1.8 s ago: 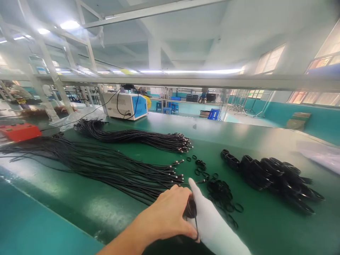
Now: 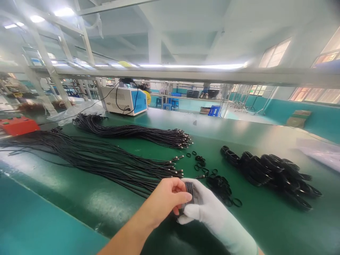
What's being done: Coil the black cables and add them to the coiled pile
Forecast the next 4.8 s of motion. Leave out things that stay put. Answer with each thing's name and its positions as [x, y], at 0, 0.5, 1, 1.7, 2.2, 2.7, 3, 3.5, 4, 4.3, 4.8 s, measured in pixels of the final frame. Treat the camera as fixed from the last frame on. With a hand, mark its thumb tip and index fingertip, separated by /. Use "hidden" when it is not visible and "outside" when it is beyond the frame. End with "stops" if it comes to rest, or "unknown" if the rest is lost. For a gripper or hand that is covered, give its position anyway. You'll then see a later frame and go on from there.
black cable: hidden hidden hidden hidden hidden hidden hidden [122, 161] [119, 132] [144, 141] [189, 196]
left hand: [191, 196]/[188, 198] [175, 195]/[189, 187] [180, 179]/[183, 176] [172, 181]/[175, 184] [137, 206]/[137, 202] [130, 208]/[128, 208] [125, 171]/[124, 166] [124, 160]/[124, 155] [107, 133]/[111, 131] [149, 163]/[158, 153] [189, 188]/[192, 197]
right hand: [185, 212]/[181, 185] [185, 220]/[178, 199] [198, 196]/[182, 191] unknown

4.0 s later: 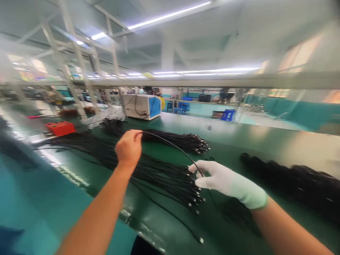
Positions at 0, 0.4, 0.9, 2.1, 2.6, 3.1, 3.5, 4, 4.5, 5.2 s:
black cable: [151, 134] [174, 143] [218, 197] [228, 195] [233, 207] [230, 201] [230, 194] [226, 202] [220, 213] [221, 193]
left hand: [140, 134]/[142, 133] [179, 163]/[186, 154] [218, 189]/[221, 198] [215, 178]/[215, 184] [228, 206]/[217, 202] [193, 185]/[193, 193] [211, 211]/[208, 221] [192, 183]/[194, 191] [206, 210]/[205, 209] [190, 198]/[194, 203]
right hand: [199, 177]/[193, 171] [211, 189]/[205, 199] [214, 213]/[196, 219] [235, 200]/[209, 198] [236, 208]/[218, 212] [250, 194]/[224, 183] [231, 185]/[216, 177] [241, 194]/[227, 189] [220, 217]/[211, 221] [225, 178]/[213, 170]

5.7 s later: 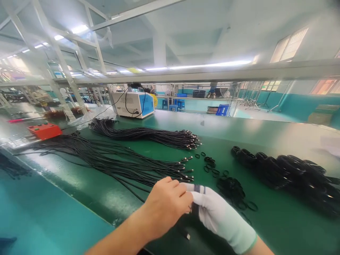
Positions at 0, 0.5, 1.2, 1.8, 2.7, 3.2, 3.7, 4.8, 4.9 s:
black cable: [196, 202] [193, 220] [194, 217] [193, 216] [196, 234] [197, 243] [184, 233] [193, 210] [193, 210]
left hand: [189, 204]/[184, 206] [185, 205]/[183, 205] [185, 199]/[189, 204] [187, 218]/[188, 210] [184, 228]/[193, 224] [190, 234]/[202, 221] [176, 216]/[191, 216] [182, 196]/[185, 199] [185, 196]/[187, 199]
right hand: [190, 194]/[185, 188] [189, 214]/[176, 218] [194, 209]/[182, 220] [193, 237]/[193, 254] outside outside [207, 224]/[196, 194] [187, 212]/[180, 210] [188, 210]/[180, 211]

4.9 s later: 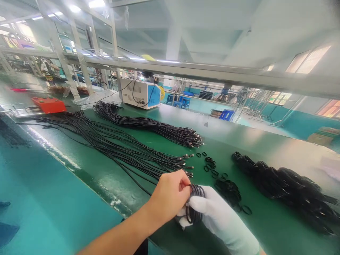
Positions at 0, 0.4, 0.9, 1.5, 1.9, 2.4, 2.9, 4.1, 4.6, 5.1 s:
black cable: [195, 203] [194, 201] [193, 198] [249, 183] [247, 180] [233, 180] [231, 188] [233, 196] [223, 194] [207, 186]
left hand: [187, 189]/[189, 192] [185, 190]/[188, 190] [189, 188]/[187, 188] [198, 169]/[198, 171] [221, 172]/[219, 172] [221, 175]/[211, 180] [201, 202]/[204, 204] [205, 187]/[203, 181] [209, 178]/[216, 166] [210, 174]/[205, 174]
right hand: [192, 201]/[182, 202] [186, 206]/[182, 208] [184, 205]/[181, 200] [247, 168]/[240, 166] [242, 171]/[236, 169] [234, 175]/[220, 169] [226, 203]/[216, 187] [244, 211]/[221, 185] [228, 202]/[205, 176] [203, 193]/[202, 171]

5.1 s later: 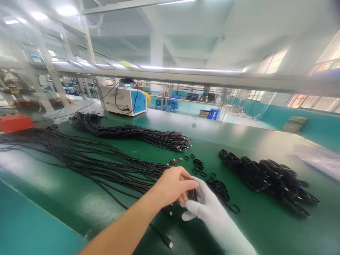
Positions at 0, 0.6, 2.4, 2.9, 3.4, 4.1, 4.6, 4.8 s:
black cable: [192, 195] [189, 196] [220, 168] [244, 145] [262, 134] hidden hidden hidden
black cable: hidden hidden hidden hidden hidden hidden [129, 166] [121, 157]
left hand: [193, 182]/[190, 181] [183, 191]/[185, 196] [171, 177]/[171, 176] unknown
right hand: [186, 205]/[187, 178] [189, 208]/[182, 190] [222, 174]/[220, 164] [243, 149]/[248, 143] [251, 136]/[254, 132] [176, 195]/[177, 182] [177, 198]/[178, 186] unknown

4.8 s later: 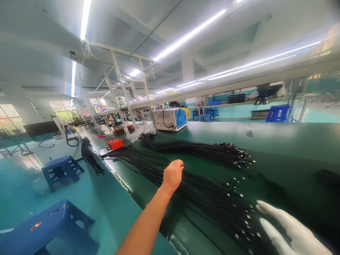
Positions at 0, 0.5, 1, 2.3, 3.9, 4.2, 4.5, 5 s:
black cable: [183, 166] [214, 164] [286, 237] [306, 254] outside [311, 245] [293, 239] [296, 254]
left hand: [185, 169]/[186, 167] [197, 155]/[203, 152] [279, 220]/[285, 233] [289, 243]/[289, 250] [282, 230]/[282, 230] [247, 209]/[253, 219] [270, 252]/outside [256, 213]/[265, 227]

